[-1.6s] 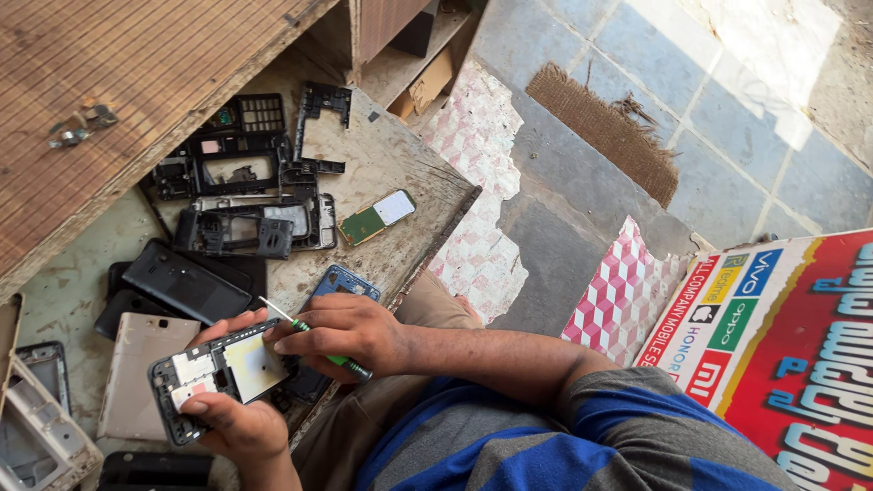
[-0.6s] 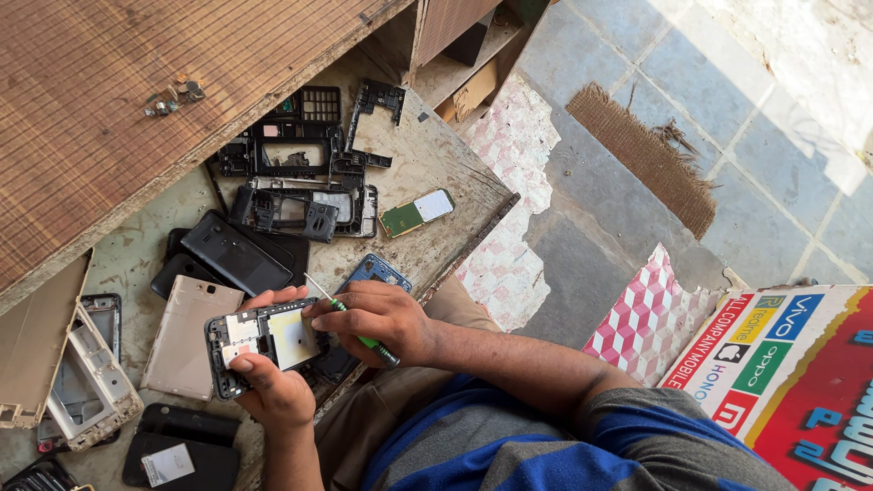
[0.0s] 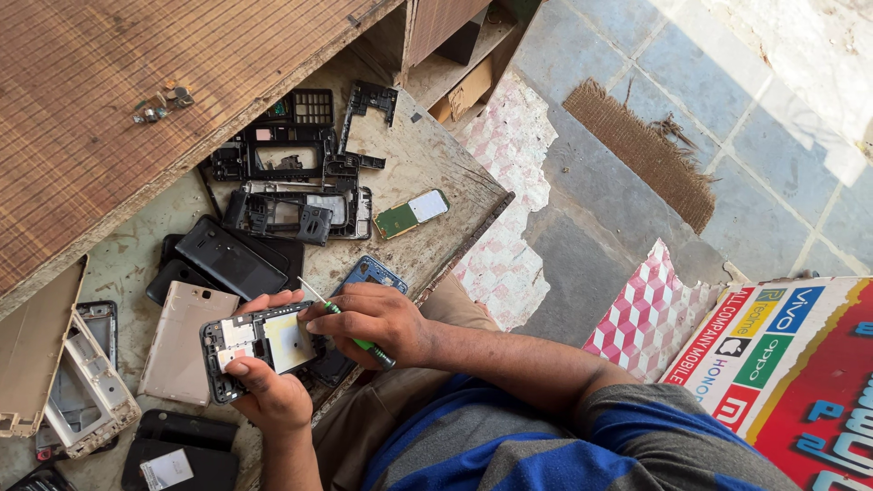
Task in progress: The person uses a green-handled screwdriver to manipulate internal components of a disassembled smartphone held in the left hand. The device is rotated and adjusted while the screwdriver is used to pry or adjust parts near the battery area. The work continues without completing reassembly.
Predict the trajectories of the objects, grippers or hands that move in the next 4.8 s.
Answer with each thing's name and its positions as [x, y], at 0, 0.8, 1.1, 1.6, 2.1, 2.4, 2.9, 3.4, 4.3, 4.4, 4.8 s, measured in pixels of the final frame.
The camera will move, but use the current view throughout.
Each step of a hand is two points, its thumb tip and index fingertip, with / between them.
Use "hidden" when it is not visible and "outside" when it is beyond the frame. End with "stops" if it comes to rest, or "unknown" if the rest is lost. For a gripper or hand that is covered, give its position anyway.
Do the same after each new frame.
green-handled screwdriver: [349, 326] [348, 324] [355, 308] [347, 314] stops
left hand: [231, 363]/[264, 300] [232, 363]/[265, 299] [231, 367]/[272, 296] [236, 378]/[284, 300] stops
right hand: [336, 341]/[315, 327] [339, 337]/[315, 325] [337, 314]/[320, 303] [323, 324]/[311, 311] stops

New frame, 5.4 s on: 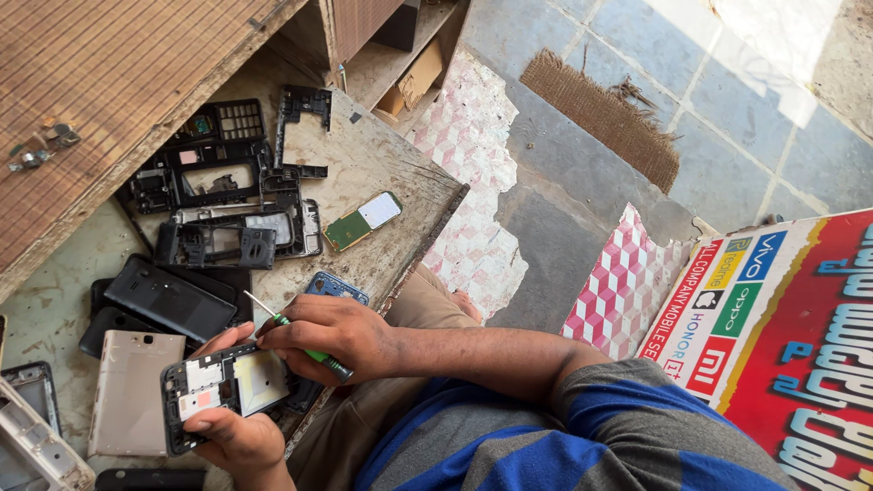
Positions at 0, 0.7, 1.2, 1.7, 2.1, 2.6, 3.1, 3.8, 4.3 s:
opened black smartphone with yellow battery bay: [229, 391] [226, 393] [229, 393] [233, 390] [232, 389] [236, 379] [229, 370] [235, 370] [247, 376]
left hand: [188, 420]/[238, 334] [187, 423]/[237, 336] [192, 421]/[238, 336] [195, 420]/[238, 334] [199, 418]/[233, 334] [206, 373]/[185, 353] [204, 365]/[193, 345] [193, 389]/[225, 347] [212, 397]/[237, 364]
right hand: [288, 356]/[265, 344] [284, 358]/[263, 347] [284, 356]/[266, 344] [285, 356]/[265, 346] [287, 354]/[265, 344] [290, 350]/[270, 343] [285, 344]/[262, 338] [293, 340]/[273, 339] [295, 339]/[278, 342]

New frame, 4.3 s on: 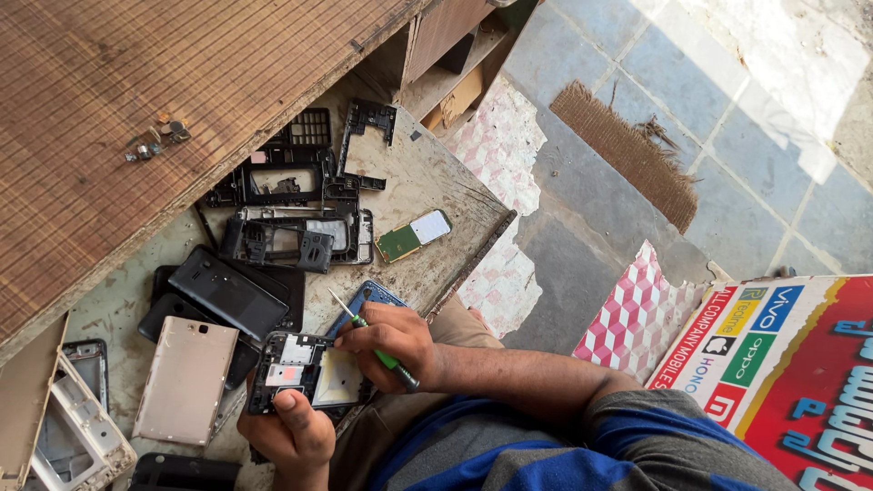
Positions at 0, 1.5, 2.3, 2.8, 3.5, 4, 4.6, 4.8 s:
opened black smartphone with yellow battery bay: [310, 372] [257, 363] [246, 364] [250, 358] [247, 356] [248, 359] stops
green-handled screwdriver: [377, 344] [362, 380] [361, 387] [363, 384] [361, 384] [362, 384] [370, 386] [368, 375]
left hand: [284, 390]/[296, 360] [235, 367]/[270, 358] [259, 365]/[270, 345] [259, 358]/[275, 352] [256, 356]/[272, 352] [258, 358]/[278, 359] stops
right hand: [358, 340]/[347, 342] [335, 381]/[331, 373] [332, 388]/[326, 385] [336, 381]/[329, 383] [331, 384]/[324, 385] [332, 377]/[326, 382] [339, 379]/[336, 386] [334, 362]/[335, 367]

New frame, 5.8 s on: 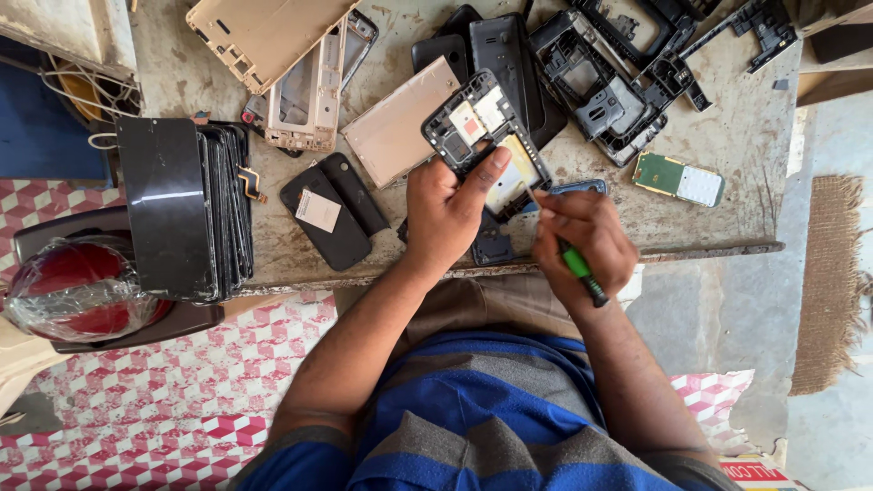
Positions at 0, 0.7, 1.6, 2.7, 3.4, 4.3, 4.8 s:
opened black smartphone with yellow battery bay: [486, 145] [490, 144] [499, 145] [513, 178] [512, 184] [520, 185] [520, 173]
green-handled screwdriver: [567, 250] [570, 252] [581, 263] [603, 241] [628, 236] [607, 222] [618, 221]
left hand: [502, 152]/[498, 161] [507, 154]/[500, 173] [516, 151]/[506, 157] [524, 178]/[491, 145] [489, 154]/[471, 116] [502, 158]/[483, 113] [514, 187]/[510, 160]
right hand: [542, 208]/[555, 221] [545, 211]/[557, 222] [550, 232]/[565, 235] [573, 231]/[607, 207] [601, 220]/[605, 206] [564, 209]/[585, 197] [575, 204]/[596, 196]

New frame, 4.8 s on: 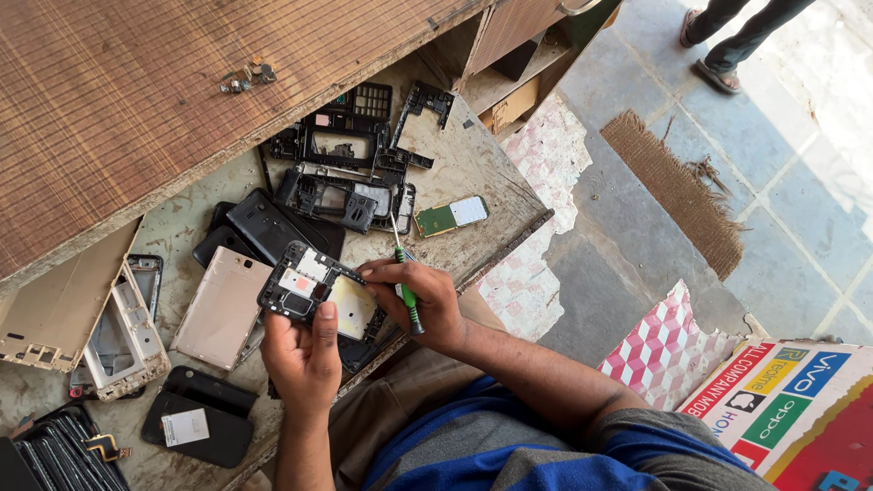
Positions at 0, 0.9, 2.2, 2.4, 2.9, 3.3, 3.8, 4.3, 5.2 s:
opened black smartphone with yellow battery bay: [325, 293] [303, 281] [290, 282] stops
green-handled screwdriver: [405, 277] [403, 313] [394, 311] stops
left hand: [325, 307]/[313, 290] [308, 295]/[310, 291] [297, 297]/[298, 289] stops
right hand: [371, 287]/[373, 276] [429, 318]/[375, 289] [366, 305]/[364, 307] [370, 300]/[369, 304] [363, 305]/[374, 313] [355, 305]/[353, 307] [353, 308]/[357, 313] [363, 302]/[366, 309] [365, 295]/[363, 301]

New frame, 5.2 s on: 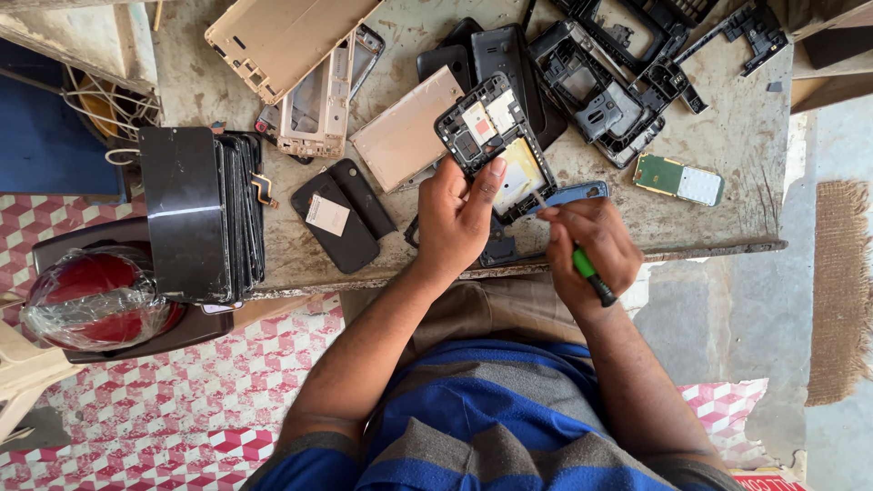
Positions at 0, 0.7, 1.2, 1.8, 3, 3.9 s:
opened black smartphone with yellow battery bay: [495, 147] [491, 145] [488, 144] [502, 149] [518, 180] [518, 180]
green-handled screwdriver: [577, 252] [560, 258] [568, 252] [595, 241] [592, 231] [592, 230]
left hand: [499, 167]/[494, 164] [496, 165]/[491, 165] [493, 163]/[488, 166] [512, 170]/[494, 147] [529, 188]/[526, 164] [518, 184]/[520, 173]
right hand: [562, 214]/[561, 219] [539, 224]/[544, 232] [537, 221]/[540, 224] [573, 223]/[574, 215] [568, 216]/[580, 209] [566, 217]/[576, 211]

